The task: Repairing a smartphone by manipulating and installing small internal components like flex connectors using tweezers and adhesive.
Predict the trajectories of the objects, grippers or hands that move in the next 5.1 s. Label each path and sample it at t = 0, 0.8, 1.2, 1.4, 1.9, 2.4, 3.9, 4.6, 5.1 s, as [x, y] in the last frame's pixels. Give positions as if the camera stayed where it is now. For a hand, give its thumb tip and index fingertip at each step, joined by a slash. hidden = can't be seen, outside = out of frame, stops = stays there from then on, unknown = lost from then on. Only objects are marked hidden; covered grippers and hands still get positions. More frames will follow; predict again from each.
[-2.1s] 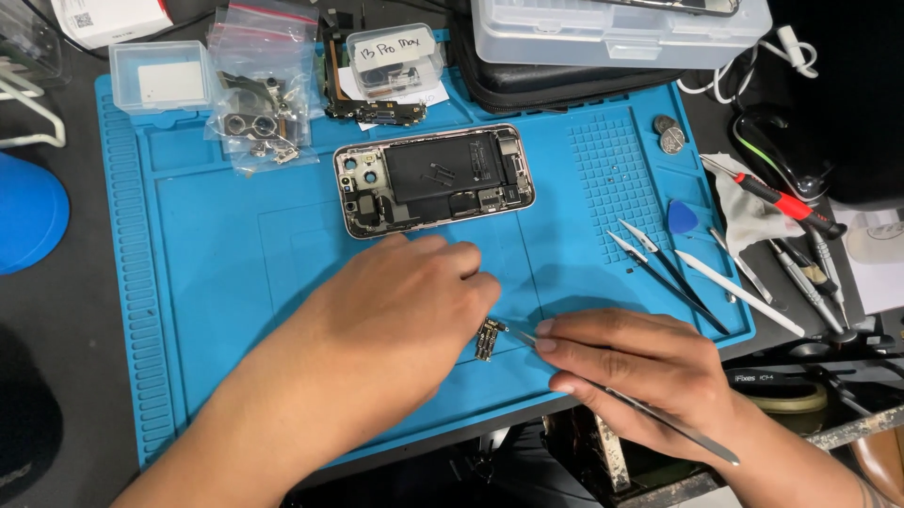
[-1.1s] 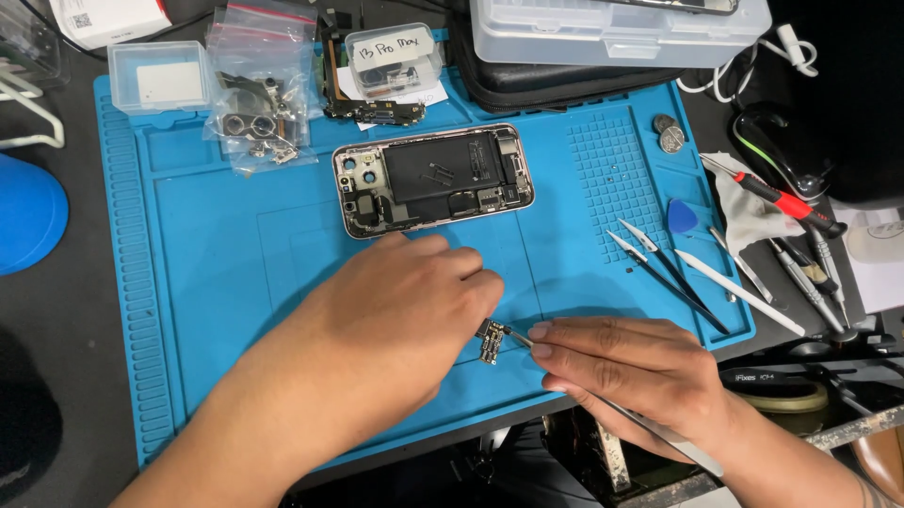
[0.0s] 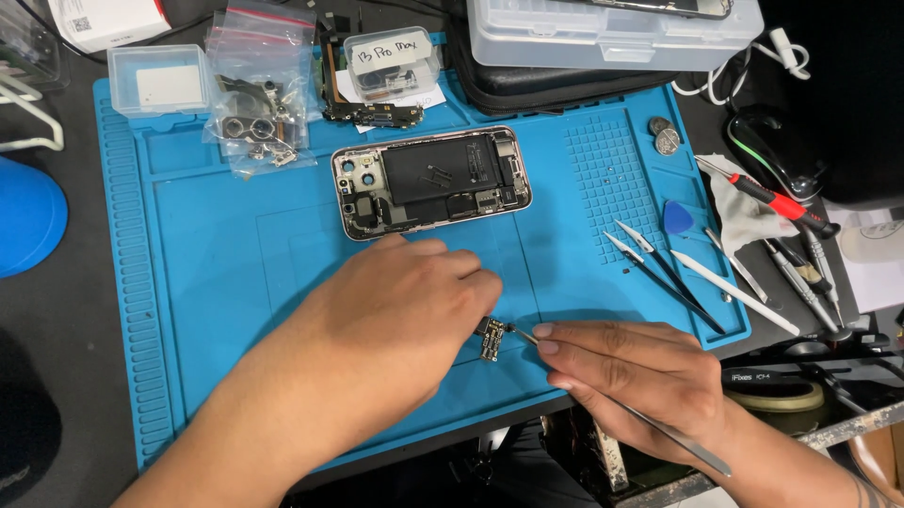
phone logic board: [490, 337] [491, 337] [491, 335] [492, 332] [451, 319] [451, 319] [482, 331] [551, 332] hidden
silver perforated tweezers: [619, 402] [632, 395] [658, 362] [683, 316] [604, 278] [541, 204] [736, 337] [656, 339] [653, 342]
left hand: [432, 319]/[453, 337] [429, 330]/[456, 331] [442, 307]/[455, 329] [462, 321]/[460, 321] [397, 194]/[418, 186] [392, 188]/[434, 183] [447, 337]/[444, 328] [495, 308]/[500, 334] [496, 316]/[505, 354]
right hand: [557, 381]/[544, 354] [566, 372]/[562, 347] [591, 346]/[581, 320] [620, 313]/[602, 287] [527, 252]/[516, 231] [479, 204]/[461, 179] [661, 303]/[642, 282] [573, 324]/[592, 320] [573, 326]/[591, 322]

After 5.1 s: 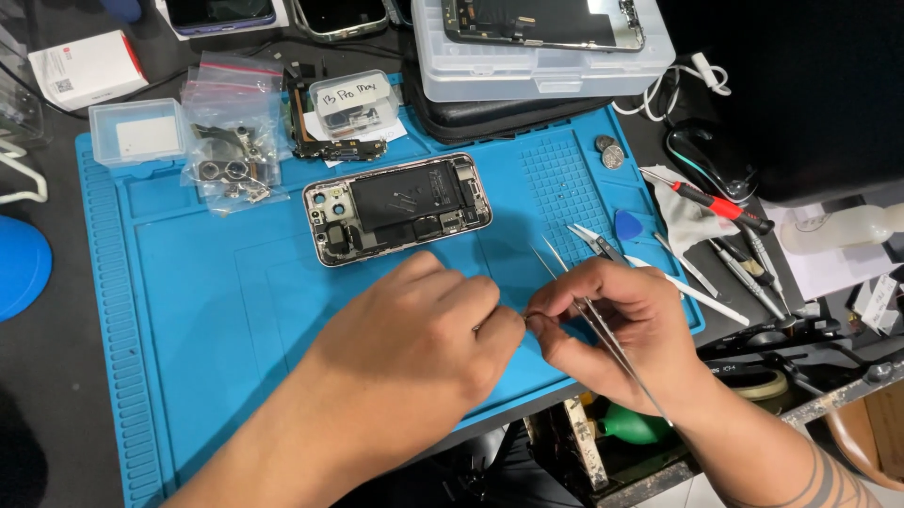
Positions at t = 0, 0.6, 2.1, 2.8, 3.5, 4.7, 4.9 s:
phone logic board: hidden hidden [475, 334] [487, 340] [488, 338] [498, 334] [499, 335]
silver perforated tweezers: [603, 333] [596, 329] [572, 388] [574, 394] [574, 391] [585, 395] [584, 394]
left hand: [459, 320]/[469, 355] [472, 326]/[477, 349] [435, 356]/[432, 348] [448, 348]/[447, 357] [440, 349]/[449, 354] [460, 358]/[451, 362] [460, 358]/[449, 365]
right hand: [532, 325]/[547, 319] [532, 323]/[537, 316] [522, 364]/[522, 336] [517, 367]/[516, 348] [520, 365]/[516, 346] [536, 367]/[527, 345] [537, 365]/[527, 343]

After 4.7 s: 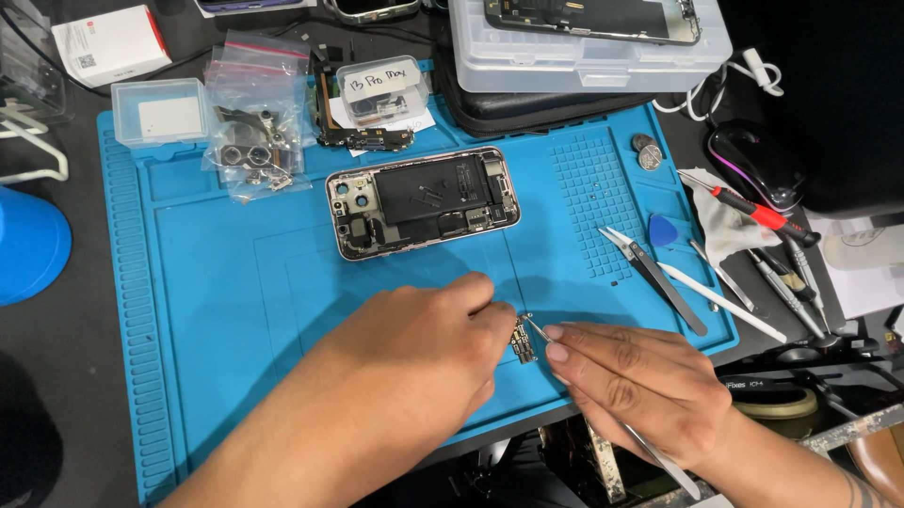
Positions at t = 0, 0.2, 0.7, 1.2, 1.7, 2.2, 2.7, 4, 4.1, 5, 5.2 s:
phone logic board: [521, 341] [522, 342] [510, 334] [519, 336] [529, 338] [531, 339] [515, 330] [445, 349] stops
silver perforated tweezers: [613, 412] [612, 411] [621, 404] [613, 403] [620, 405] [621, 407] [625, 404] [525, 223] [527, 210] [514, 199] [516, 199]
left hand: [480, 363]/[470, 367] [480, 363]/[469, 370] [461, 354]/[455, 365] [460, 354]/[460, 368] [485, 363]/[475, 368] [488, 365]/[474, 371] [476, 356]/[462, 369] [352, 208]/[403, 187] [355, 209]/[405, 188] [368, 232]/[409, 216] [366, 230]/[388, 244]
right hand: [561, 378]/[553, 355] [562, 377]/[553, 353] [572, 367]/[562, 347] [555, 374]/[556, 343] [562, 373]/[563, 345] [568, 372]/[561, 346] [577, 365]/[565, 343] [469, 230]/[453, 216] [471, 216]/[457, 208] [465, 204]/[461, 199] [463, 204]/[462, 199]

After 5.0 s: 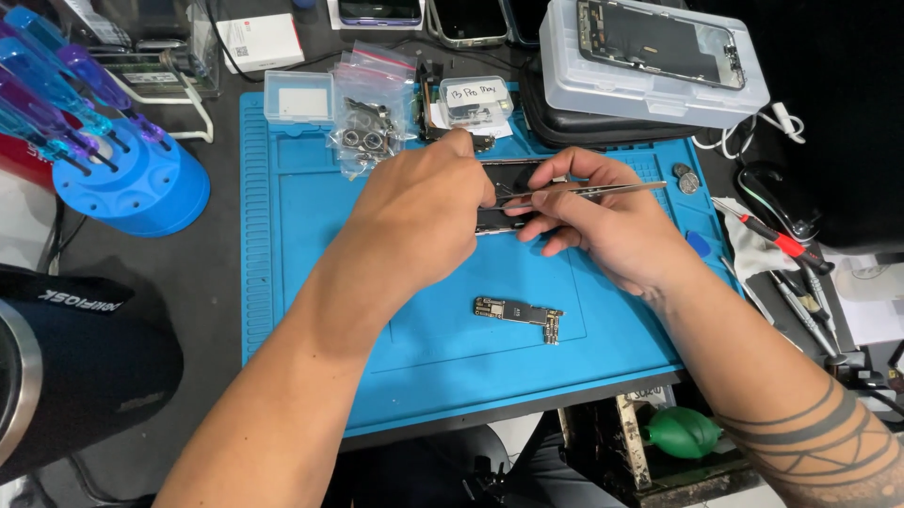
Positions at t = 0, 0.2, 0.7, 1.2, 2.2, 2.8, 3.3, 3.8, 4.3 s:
silver perforated tweezers: [579, 193] [580, 193] [583, 195] [604, 237] [616, 274] [659, 263] [652, 248] [651, 242] [647, 242]
left hand: [443, 213]/[477, 205] [442, 211]/[458, 226] [450, 199]/[473, 205] [492, 189]/[496, 206] [474, 191]/[476, 216] [476, 186]/[473, 213] [517, 216]/[513, 239] [527, 219]/[512, 245] [529, 221]/[510, 247]
right hand: [536, 194]/[532, 190] [534, 194]/[532, 190] [543, 202]/[543, 194] [561, 234]/[552, 225] [578, 269]/[557, 272] [600, 269]/[596, 233] [584, 244]/[583, 236] stops

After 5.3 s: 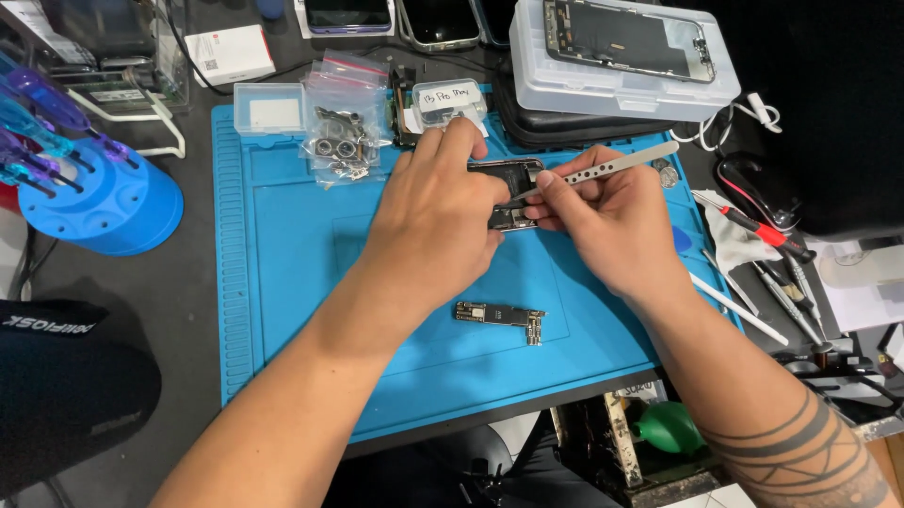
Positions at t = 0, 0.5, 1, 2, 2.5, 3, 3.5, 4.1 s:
phone logic board: [500, 316] [500, 316] [500, 316] [500, 316] [523, 331] [544, 292] [537, 291] [520, 303]
silver perforated tweezers: [590, 174] [599, 175] [611, 179] [764, 276] [784, 265] [726, 279] [730, 321] [755, 316]
left hand: [496, 241]/[491, 218] [488, 227]/[481, 238] [502, 221]/[486, 234] [521, 263]/[499, 286] [502, 339]/[491, 334] [516, 308]/[510, 294] [505, 328]/[503, 304] [458, 291]/[443, 306]
right hand: [539, 175]/[539, 187] [544, 178]/[544, 193] [559, 179]/[557, 194] [686, 265]/[668, 248] [711, 250]/[694, 233] [664, 278]/[654, 259] [668, 307]/[667, 292] [712, 305]/[732, 272]

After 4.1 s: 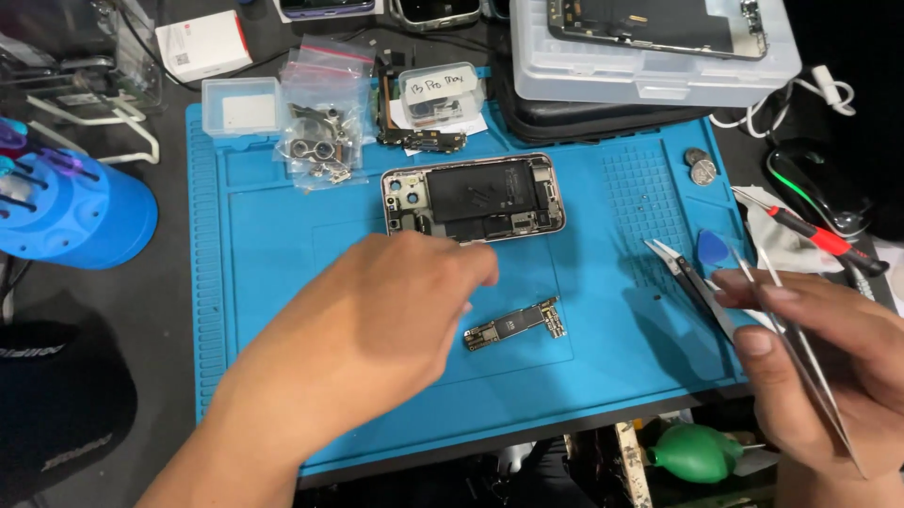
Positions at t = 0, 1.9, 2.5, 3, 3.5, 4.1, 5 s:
phone logic board: [514, 323] [534, 313] [529, 306] [526, 302] [521, 306] [510, 310] [527, 300]
silver perforated tweezers: hidden hidden [896, 342] [770, 310] stops
translucent squeeze bottle with nozzle: outside outside outside outside [901, 344] [641, 351] [655, 361]
left hand: [446, 306]/[425, 326] [450, 327]/[454, 346] [461, 325]/[460, 332] [438, 306]/[449, 336] [427, 307]/[441, 333] [419, 314]/[443, 336] [481, 311]/[504, 306]
right hand: [746, 331]/[774, 294] outside [752, 387]/[815, 287] unknown

